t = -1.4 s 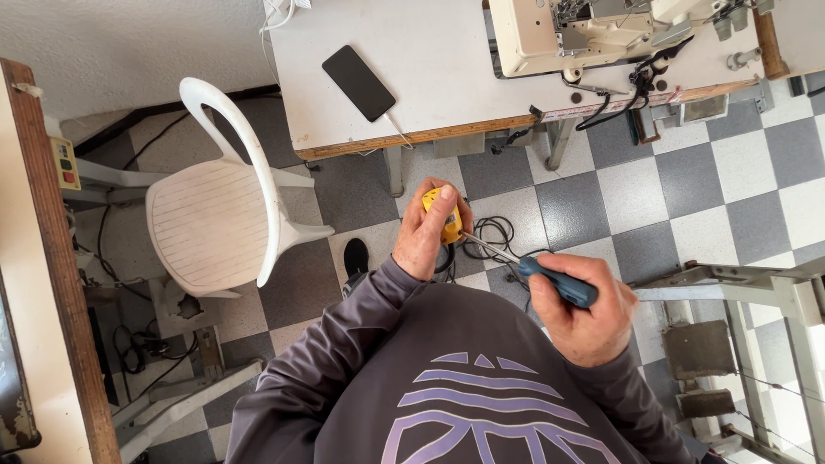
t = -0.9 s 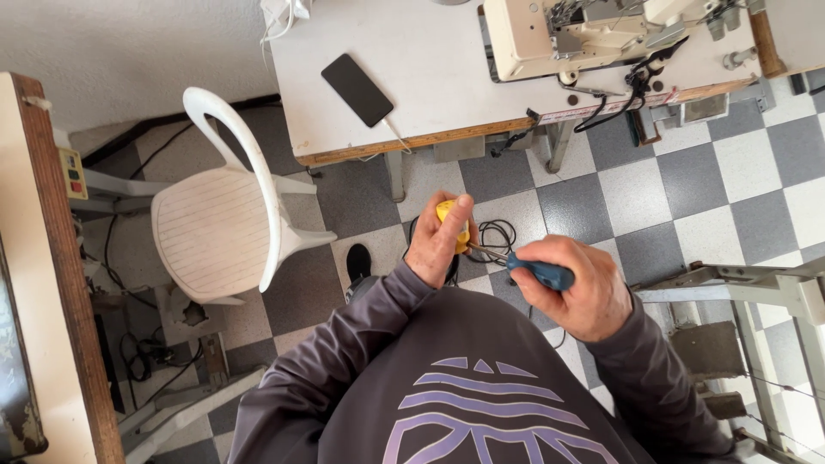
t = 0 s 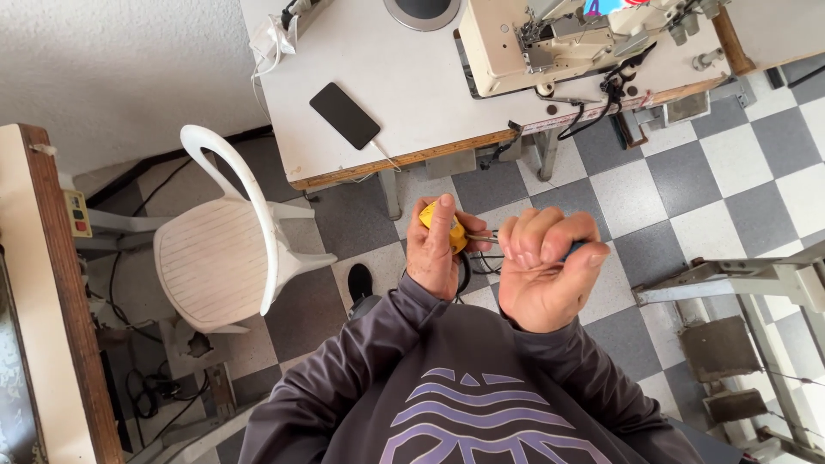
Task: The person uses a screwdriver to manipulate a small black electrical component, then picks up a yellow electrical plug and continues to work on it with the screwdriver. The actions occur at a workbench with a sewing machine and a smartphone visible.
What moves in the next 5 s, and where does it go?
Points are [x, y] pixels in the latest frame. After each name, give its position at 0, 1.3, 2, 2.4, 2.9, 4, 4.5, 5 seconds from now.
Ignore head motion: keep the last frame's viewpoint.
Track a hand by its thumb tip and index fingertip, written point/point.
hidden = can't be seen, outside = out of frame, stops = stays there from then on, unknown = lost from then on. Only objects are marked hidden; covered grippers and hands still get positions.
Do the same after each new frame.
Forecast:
yellow electrical plug with black cord: [443, 226] [417, 217] [425, 220] [414, 218] [408, 218] [394, 209] [387, 204] [399, 200]
blue-handled screwdriver: [522, 242] [498, 223] [505, 233] [495, 236] [495, 241] [484, 233] [464, 226] [472, 223]
left hand: [442, 196]/[449, 207] [413, 187]/[421, 200] [427, 193]/[433, 201] [418, 194]/[422, 199] [418, 194]/[419, 202] [399, 185]/[406, 192] [391, 178]/[399, 187] [402, 172]/[411, 185]
right hand: [604, 252]/[547, 260] [564, 202]/[525, 186] [602, 210]/[541, 198] [539, 204]/[511, 204] [505, 242]/[501, 233] [495, 233]/[497, 210] [470, 234]/[456, 222] [479, 228]/[482, 220]

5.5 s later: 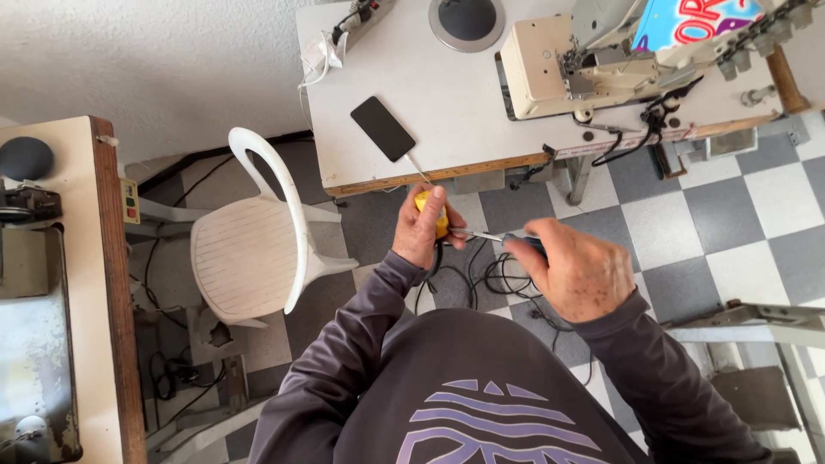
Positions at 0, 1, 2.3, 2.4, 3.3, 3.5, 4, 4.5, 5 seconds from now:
yellow electrical plug with black cord: [433, 213] [422, 212] [424, 212] [426, 215] [409, 223] [402, 222] [404, 208] [473, 184] [506, 186]
blue-handled screwdriver: [511, 240] [494, 251] [497, 241] [497, 243] [485, 232] [473, 227] [689, 109] outside outside
left hand: [438, 186]/[445, 197] [424, 186]/[433, 194] [415, 186]/[432, 195] [411, 189]/[430, 195] [390, 202]/[409, 204] [379, 200]/[400, 202] [400, 179]/[412, 194] [476, 157]/[480, 178] [503, 157]/[511, 178]
right hand: [511, 249]/[533, 230] [502, 269]/[481, 258] [504, 253]/[514, 236] [503, 255]/[504, 244] [489, 249]/[490, 217] [477, 236]/[477, 208] [664, 78]/[678, 76] outside outside

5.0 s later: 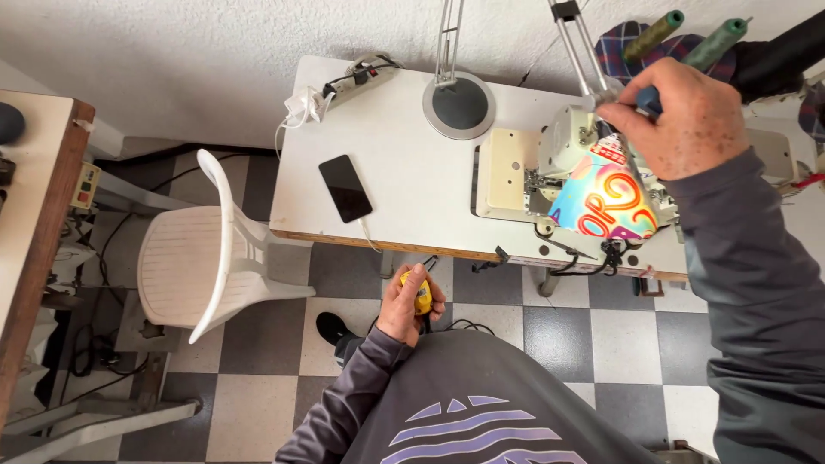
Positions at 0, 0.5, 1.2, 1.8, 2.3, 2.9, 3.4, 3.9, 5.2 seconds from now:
yellow electrical plug with black cord: [418, 293] [454, 259] [501, 273] [505, 272] [503, 268] [498, 267] [492, 270] [489, 268] [479, 277]
blue-handled screwdriver: [648, 98] [735, 338] [574, 323] [582, 316] [577, 311] [569, 312] [562, 313] [560, 315] [557, 327]
left hand: [420, 265]/[427, 285] [446, 227]/[459, 244] [499, 242]/[512, 258] [500, 243]/[513, 255] [503, 244]/[511, 254] [498, 242]/[506, 252] [494, 245]/[501, 253] [493, 245]/[499, 252] [480, 253]/[485, 261]
right hand: [604, 108]/[633, 102] [773, 333]/[741, 335] [601, 332]/[592, 327] [608, 321]/[600, 317] [602, 313]/[596, 311] [587, 314]/[586, 314] [573, 318]/[578, 315] [577, 317]/[575, 316] [578, 331]/[573, 328]

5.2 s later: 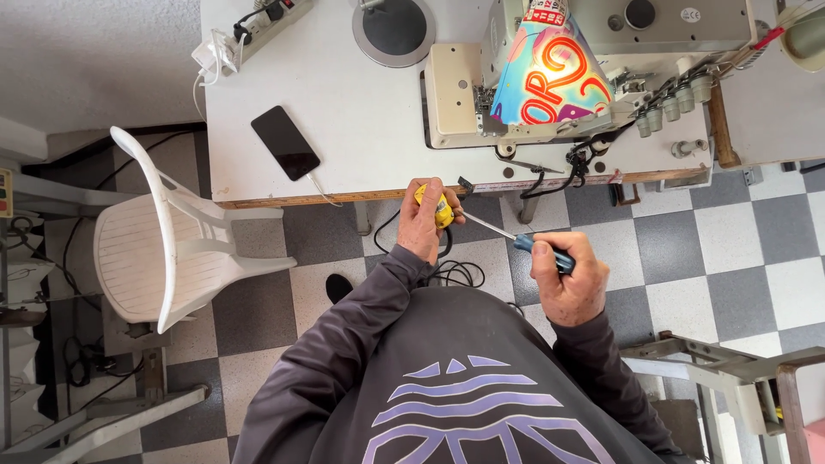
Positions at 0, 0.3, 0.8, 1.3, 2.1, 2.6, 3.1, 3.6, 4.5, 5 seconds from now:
blue-handled screwdriver: [521, 241] [516, 247] [515, 249] [505, 250] [502, 239] [504, 238] [505, 229] [511, 228] [527, 235] [525, 235]
right hand: [542, 241]/[538, 239] [535, 245]/[532, 245] [533, 246]/[530, 248] [519, 254]/[520, 248] [508, 247]/[512, 238] [510, 244]/[521, 229] [510, 240]/[521, 224] [525, 233]/[534, 215] [539, 241]/[544, 225] [536, 243]/[544, 222]

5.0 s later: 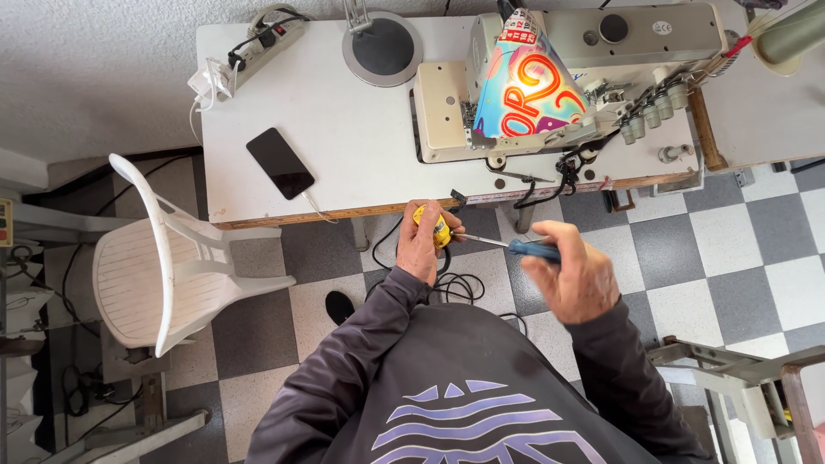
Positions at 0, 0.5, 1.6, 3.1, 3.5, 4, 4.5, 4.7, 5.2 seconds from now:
blue-handled screwdriver: [516, 246] [513, 245] [512, 243] [501, 231] [508, 230] [505, 229] [505, 232] stops
left hand: [433, 205]/[440, 209] [433, 204]/[441, 208] [417, 192]/[446, 202] [428, 194]/[440, 197] [440, 195]/[448, 197] [429, 191]/[440, 195] [432, 197]/[441, 200] [434, 198]/[445, 202] [436, 204]/[445, 208]
right hand: [526, 254]/[533, 233] [526, 248]/[531, 238] [529, 235]/[531, 239] [514, 225]/[515, 219] [516, 216]/[528, 222] [508, 234]/[515, 222] [510, 225]/[519, 230] [512, 239]/[515, 225] [513, 231]/[520, 233]

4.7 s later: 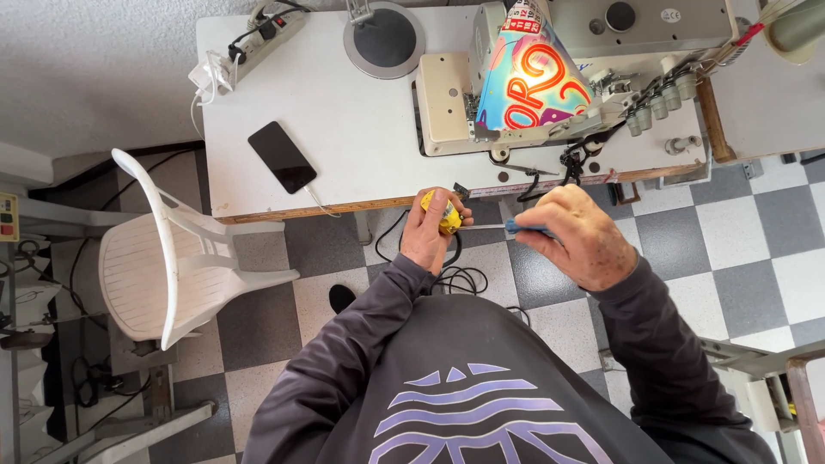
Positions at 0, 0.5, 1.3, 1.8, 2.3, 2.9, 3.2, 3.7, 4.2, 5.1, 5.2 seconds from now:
right hand: [515, 234]/[518, 219] [516, 226]/[523, 227] [506, 247]/[503, 231] [506, 245]/[512, 230] [508, 234]/[523, 226] [511, 226]/[529, 222] [506, 246]/[507, 221] [514, 233]/[514, 218] [518, 223]/[533, 215] [516, 230]/[513, 220] [514, 226]/[514, 208]

